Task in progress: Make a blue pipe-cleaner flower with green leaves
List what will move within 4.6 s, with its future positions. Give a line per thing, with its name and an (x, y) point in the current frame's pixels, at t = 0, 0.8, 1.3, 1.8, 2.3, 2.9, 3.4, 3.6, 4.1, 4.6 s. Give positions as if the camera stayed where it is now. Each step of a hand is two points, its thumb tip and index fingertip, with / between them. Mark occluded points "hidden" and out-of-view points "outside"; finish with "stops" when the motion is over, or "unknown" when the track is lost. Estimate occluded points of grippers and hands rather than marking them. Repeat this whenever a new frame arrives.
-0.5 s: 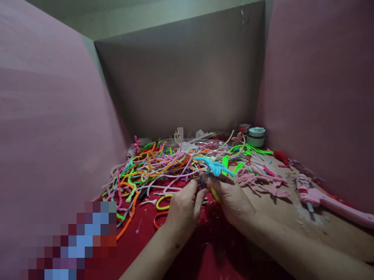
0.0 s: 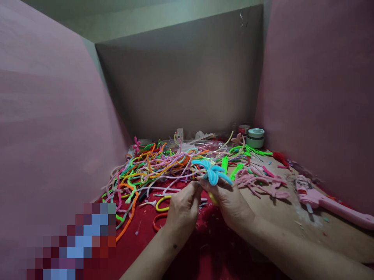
blue pipe-cleaner flower: (211, 170) (203, 179) (205, 178) (206, 175) (213, 168) (210, 169) (208, 170) (209, 169) (209, 170) (208, 166)
left hand: (200, 190)/(203, 196) (186, 182)/(194, 171) (190, 183)/(193, 180) (183, 181)/(186, 174) (204, 188)/(205, 187) (202, 182)/(202, 191) (202, 191)/(202, 198) (202, 191)/(203, 195) (196, 189)/(203, 187) (200, 185)/(199, 196)
right hand: (203, 181)/(202, 174) (197, 192)/(194, 180) (198, 191)/(193, 180) (199, 188)/(197, 180) (206, 178)/(204, 170) (202, 182)/(199, 177) (202, 188)/(202, 186) (202, 185)/(203, 181) (199, 188)/(196, 179) (203, 181)/(200, 181)

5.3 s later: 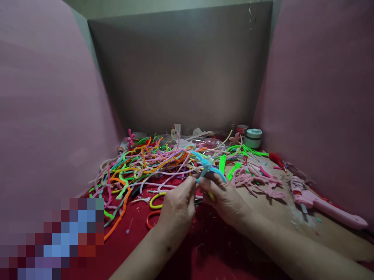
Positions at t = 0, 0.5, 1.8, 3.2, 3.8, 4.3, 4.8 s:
blue pipe-cleaner flower: (208, 166) (209, 164) (213, 169) (208, 167) (208, 164) (200, 157) (198, 167)
left hand: (197, 189)/(200, 196) (201, 183)/(202, 190) (201, 187)/(203, 190) (201, 186)/(203, 190) (201, 184)/(204, 193) (200, 176)/(198, 187) (191, 190)/(192, 199)
right hand: (200, 181)/(198, 178) (203, 181)/(201, 182) (203, 180)/(201, 177) (204, 183)/(201, 188) (202, 181)/(198, 184) (194, 171)/(190, 173) (193, 185)/(187, 190)

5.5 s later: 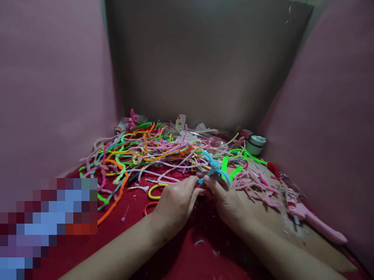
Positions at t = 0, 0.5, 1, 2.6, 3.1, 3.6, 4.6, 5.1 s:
blue pipe-cleaner flower: (215, 167) (225, 157) (218, 162) (223, 167) (227, 167) (224, 170) (224, 173) (223, 175)
left hand: (200, 188)/(201, 189) (215, 173)/(218, 177) (207, 178)/(209, 185) (214, 181)/(214, 191) (214, 182)/(213, 191) (205, 187)/(213, 177) (205, 191)/(211, 184) (205, 196)/(209, 190)
right hand: (205, 179)/(201, 177) (215, 172)/(205, 165) (210, 179)/(203, 173) (213, 179)/(207, 176) (214, 181)/(210, 172) (213, 184)/(209, 174) (212, 189)/(208, 182) (210, 190)/(206, 179)

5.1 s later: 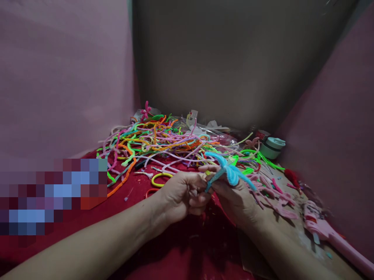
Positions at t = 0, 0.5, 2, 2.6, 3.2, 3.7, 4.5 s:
blue pipe-cleaner flower: (227, 170) (233, 164) (229, 162) (230, 161) (228, 161) (228, 162) (231, 163)
left hand: (205, 188)/(210, 183) (213, 181)/(218, 173) (212, 183)/(218, 179) (217, 177)/(218, 182) (216, 179)/(216, 190) (208, 179)/(208, 189) (213, 177)/(214, 186)
right hand: (212, 183)/(209, 171) (217, 173)/(217, 163) (214, 177)/(211, 170) (215, 178)/(213, 174) (218, 180)/(212, 171) (213, 179)/(213, 170) (216, 179)/(214, 170)

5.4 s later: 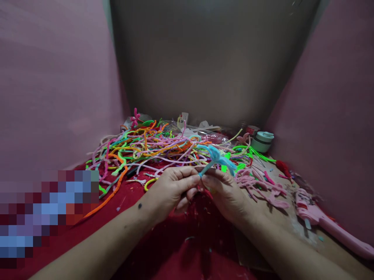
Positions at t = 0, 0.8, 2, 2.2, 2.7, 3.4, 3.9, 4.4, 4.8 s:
left hand: (203, 178)/(195, 189) (193, 184)/(199, 184) (203, 179)/(205, 190) (198, 180)/(199, 184) (200, 177)/(202, 183) (203, 178)/(203, 188) (203, 179)/(199, 190) (201, 180)/(202, 187) (199, 182)/(199, 190)

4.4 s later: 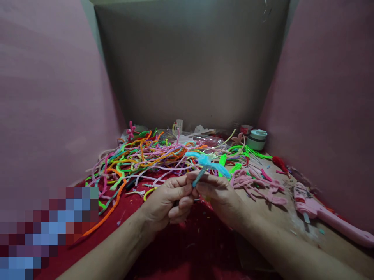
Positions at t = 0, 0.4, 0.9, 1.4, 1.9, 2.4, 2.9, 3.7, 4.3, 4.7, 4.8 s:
blue pipe-cleaner flower: (206, 163) (206, 165) (210, 169) (204, 161) (205, 162) (210, 165) (210, 163) (212, 168) (209, 170) (203, 177) (203, 178)
left hand: (194, 186)/(196, 193) (193, 188)/(193, 196) (195, 186)/(198, 186) (191, 183)/(193, 191) (195, 181)/(193, 190) (194, 188)/(198, 188) (197, 182)/(197, 191) (195, 188)/(200, 192) (195, 181)/(193, 180) (189, 180)/(191, 189) (183, 173)/(183, 183)
right hand: (197, 185)/(191, 176) (196, 186)/(191, 175) (197, 184)/(196, 176) (195, 184)/(191, 175) (196, 185)/(192, 183) (196, 182)/(194, 177) (197, 183)/(190, 175) (198, 181)/(192, 178) (195, 183)/(190, 179) (189, 195)/(186, 192) (189, 195)/(185, 190)

